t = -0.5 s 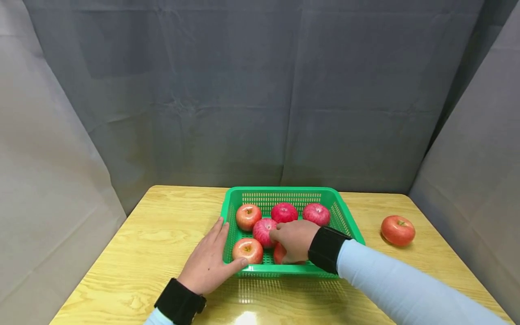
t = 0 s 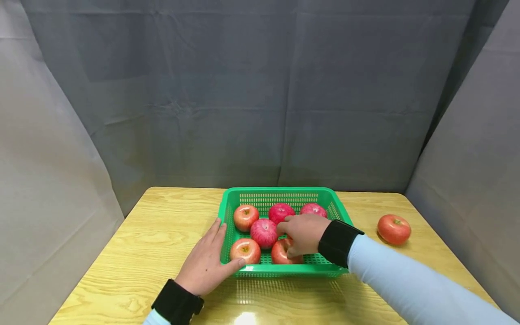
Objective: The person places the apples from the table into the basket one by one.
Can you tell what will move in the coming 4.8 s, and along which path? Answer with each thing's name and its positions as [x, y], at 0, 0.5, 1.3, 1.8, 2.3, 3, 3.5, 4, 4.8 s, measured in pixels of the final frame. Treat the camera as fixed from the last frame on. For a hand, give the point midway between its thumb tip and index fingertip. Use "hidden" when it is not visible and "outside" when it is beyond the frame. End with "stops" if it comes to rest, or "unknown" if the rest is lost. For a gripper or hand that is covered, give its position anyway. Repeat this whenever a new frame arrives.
red-orange apple: [394, 229] [394, 229] [394, 229] [394, 229] [392, 228] [391, 233] [390, 236] [381, 226] [370, 220]
right hand: [293, 244] [316, 232] [368, 218] [382, 221] [385, 224] unknown

